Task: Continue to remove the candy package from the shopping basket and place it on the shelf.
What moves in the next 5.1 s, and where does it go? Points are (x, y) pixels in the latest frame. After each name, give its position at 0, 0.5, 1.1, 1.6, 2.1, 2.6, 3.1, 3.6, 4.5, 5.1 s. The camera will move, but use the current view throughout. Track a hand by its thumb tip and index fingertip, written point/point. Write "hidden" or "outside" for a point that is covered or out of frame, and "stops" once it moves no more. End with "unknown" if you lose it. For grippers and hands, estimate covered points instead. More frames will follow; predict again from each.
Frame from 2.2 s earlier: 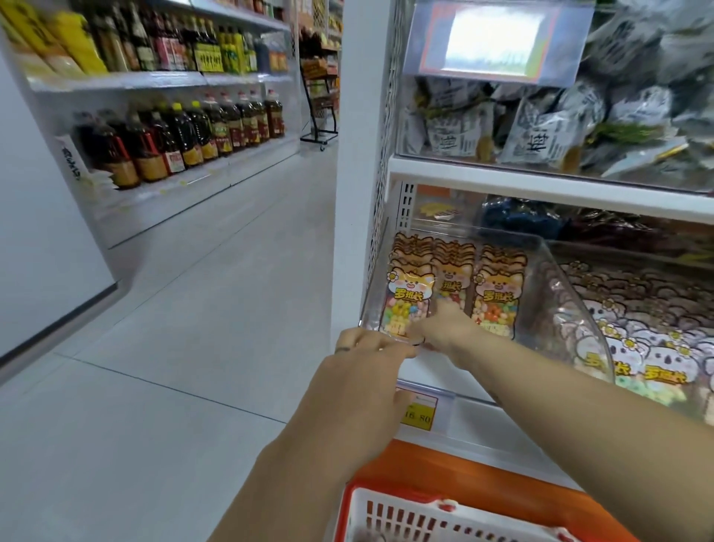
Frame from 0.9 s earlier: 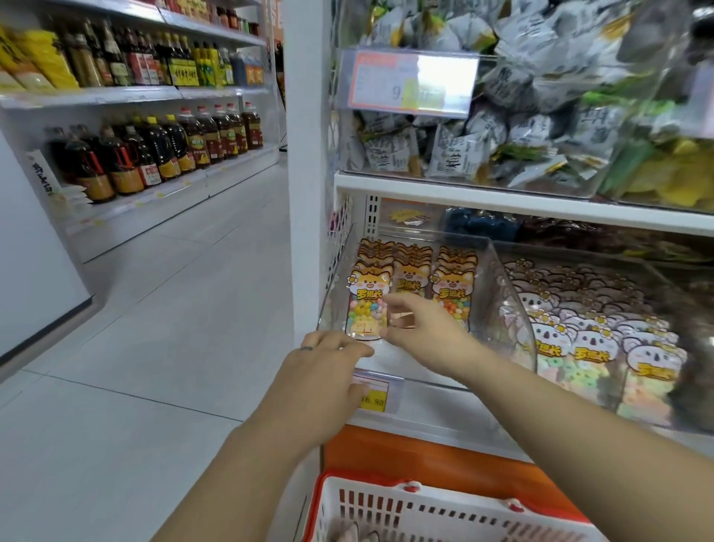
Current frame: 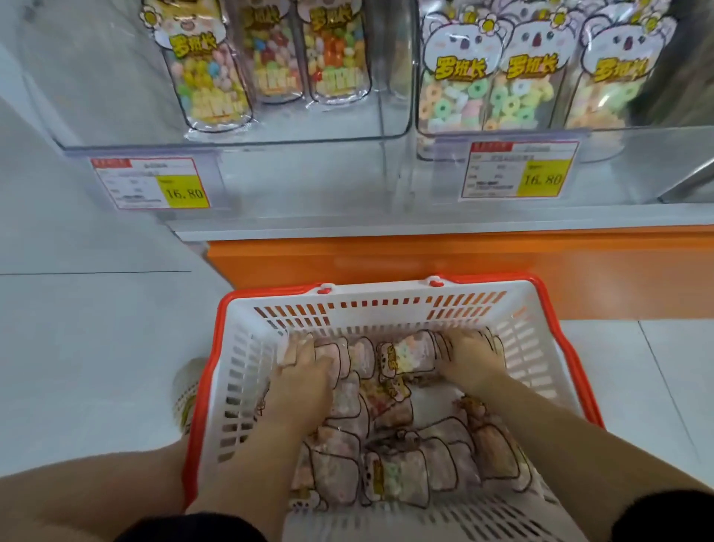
koala candy pouch with pastel rings: (411, 353) (405, 354) (435, 315) (495, 282) (438, 257) outside (528, 98) (530, 109) (552, 29) (552, 29)
orange dog candy pouch: hidden hidden (394, 419) (431, 336) (335, 243) (405, 67) (374, 103) (390, 116) outside (307, 38)
left hand: (324, 380)/(332, 359) (332, 386)/(336, 365) (388, 411)/(390, 403) (384, 315)/(359, 264) (421, 277)/(405, 225) (413, 61)/(419, 19) (368, 94)/(376, 66) (385, 112)/(398, 80) (184, 16)/outside (218, 81)/(200, 11)
right hand: (437, 365)/(440, 336) (423, 364)/(432, 366) (458, 338)/(458, 354) (567, 335)/(558, 414) (541, 312)/(572, 265) outside (537, 96)/(554, 42) (557, 94)/(596, 14) outside outside

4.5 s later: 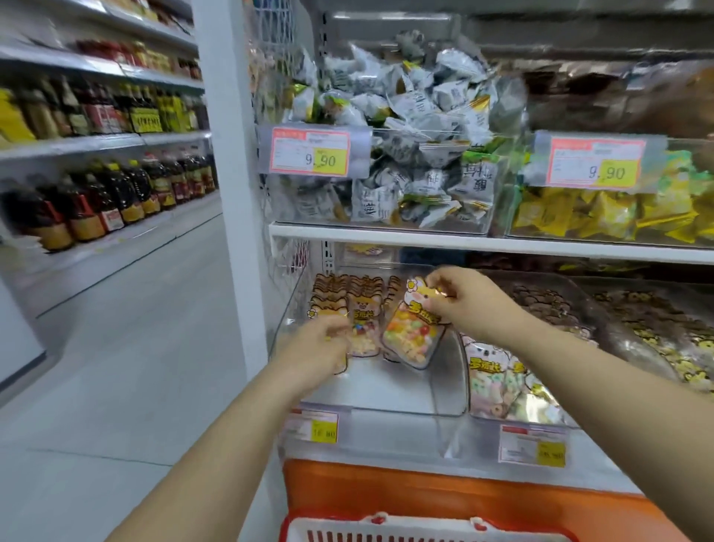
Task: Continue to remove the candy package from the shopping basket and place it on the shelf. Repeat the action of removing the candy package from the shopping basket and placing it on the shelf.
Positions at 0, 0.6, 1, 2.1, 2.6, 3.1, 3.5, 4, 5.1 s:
orange dog candy pouch: (415, 324) (376, 316) (359, 318) (356, 317) (357, 321) (371, 305) (366, 282) (350, 316) (356, 311)
orange dog candy pouch: (331, 339) (331, 339) (331, 339) (325, 316) (324, 307) stops
left hand: (347, 338)/(355, 323) (329, 342)/(327, 305) (321, 351)/(328, 315) (332, 381)/(341, 360) (332, 376)/(337, 353) (329, 334)/(332, 294) (324, 334)/(326, 303) (324, 336)/(327, 299) (348, 366)/(352, 351)
right hand: (422, 304)/(423, 295) (396, 312)/(390, 303) (370, 314)/(362, 306) (377, 370)/(355, 351) (387, 320)/(383, 307) (401, 303)/(389, 287) (401, 277)/(396, 263) (375, 315)/(364, 316) (364, 373)/(383, 313)

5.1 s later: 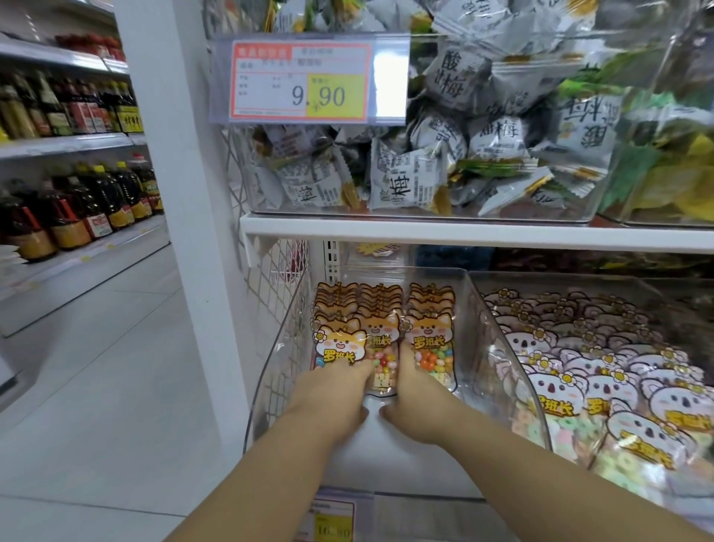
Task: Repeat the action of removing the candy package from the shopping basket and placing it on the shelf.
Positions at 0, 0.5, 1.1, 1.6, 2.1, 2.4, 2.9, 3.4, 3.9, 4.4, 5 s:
orange dog candy pouch: (339, 353) (339, 353) (339, 353) (339, 353) (336, 364) (402, 374) (410, 358) (436, 353) (433, 349) (431, 358) (431, 358)
left hand: (362, 403)/(366, 381) (356, 403)/(371, 381) (351, 411)/(365, 391) (356, 419)/(369, 410) (359, 418)/(356, 415) (361, 414)/(372, 395) (367, 425)/(391, 382) (331, 419)/(344, 388) (341, 416)/(381, 377) (354, 423)/(367, 398) (568, 435)/(556, 400)
right hand: (383, 411)/(404, 331) (396, 405)/(413, 333) (397, 424)/(375, 359) (377, 422)/(356, 397) (353, 372)/(353, 375) (432, 379)/(426, 378) (408, 364)/(427, 331) (426, 410)/(408, 363) (418, 410)/(415, 371) (427, 425)/(416, 388) (688, 450)/(690, 437)

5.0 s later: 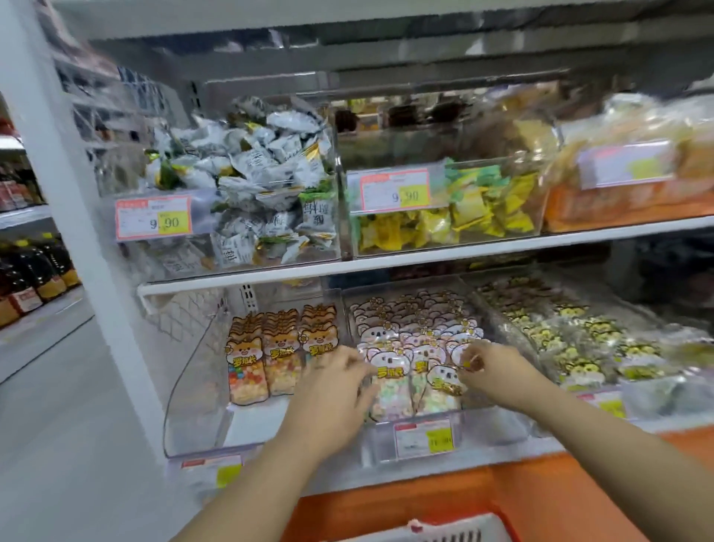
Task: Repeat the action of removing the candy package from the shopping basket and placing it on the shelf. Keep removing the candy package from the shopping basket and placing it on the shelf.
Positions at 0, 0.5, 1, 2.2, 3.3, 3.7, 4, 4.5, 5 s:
koala candy pouch with pastel rings: (442, 389) (431, 392) (431, 380) stops
left hand: (375, 382)/(377, 365) (407, 414)/(411, 418) (435, 410)/(436, 397) (452, 406)/(443, 390) outside outside outside outside outside
right hand: (463, 379)/(467, 372) (448, 385)/(465, 377) (454, 358)/(455, 365) (459, 393)/(468, 396) outside outside outside outside outside

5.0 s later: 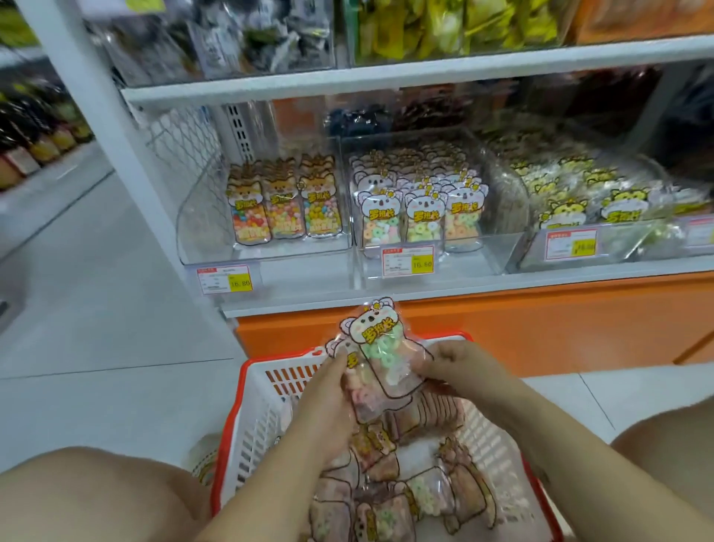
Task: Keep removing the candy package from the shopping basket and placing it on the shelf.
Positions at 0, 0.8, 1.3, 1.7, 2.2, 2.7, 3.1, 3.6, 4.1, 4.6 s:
koala candy pouch with green rings: (385, 348) (448, 210) (456, 223) (456, 225) (464, 226) (462, 217) stops
koala candy pouch with pink rings: (357, 382) (399, 211) (390, 225) (387, 228) (377, 223) (375, 222) (372, 224) (375, 224) (380, 219) (380, 219)
left hand: (351, 347)/(369, 362) (407, 188)/(418, 189) (380, 208)/(398, 199) (367, 217)/(390, 188) (397, 251)/(390, 262) (401, 246)/(397, 259) (409, 242)/(407, 250) (391, 246)/(393, 256) (394, 270)/(406, 260) (335, 433)/(335, 410)
right hand: (408, 369)/(424, 378) (444, 207)/(459, 158) (467, 219)/(455, 195) (473, 204)/(467, 180) (443, 235)/(451, 254) (453, 237)/(456, 242) (447, 237)/(450, 243) (462, 235)/(464, 249) (436, 274)/(433, 268) (406, 410)/(412, 405)

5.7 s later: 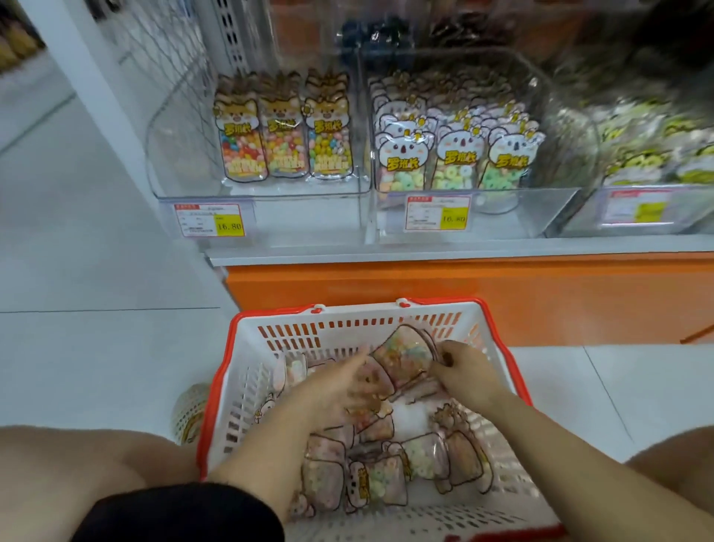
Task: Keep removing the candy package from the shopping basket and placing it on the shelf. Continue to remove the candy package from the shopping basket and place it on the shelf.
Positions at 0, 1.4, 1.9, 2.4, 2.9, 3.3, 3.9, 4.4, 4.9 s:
orange dog candy pouch: (402, 358) (314, 235) (283, 131) (281, 159) (308, 161) (303, 145) (331, 141) stops
orange dog candy pouch: hidden (233, 223) (225, 114) (235, 145) (245, 150) (245, 150) (245, 149) stops
orange dog candy pouch: hidden (236, 202) (230, 94) (241, 125) (266, 124) (267, 126) (280, 134) (273, 129) (273, 129)
left hand: (369, 349)/(380, 378) (252, 203)/(272, 210) (244, 121)/(252, 110) (271, 183)/(271, 170) (294, 196)/(282, 157) (295, 200)/(280, 159) (285, 211)/(287, 156) (253, 216)/(278, 163) (258, 202)/(279, 153)
right hand: (431, 367)/(443, 374) (305, 221)/(314, 222) (279, 131)/(285, 117) (286, 166)/(289, 146) (318, 157)/(337, 136) (300, 203)/(285, 158) (314, 205)/(303, 153) (319, 205)/(303, 155) (296, 174)/(277, 157)

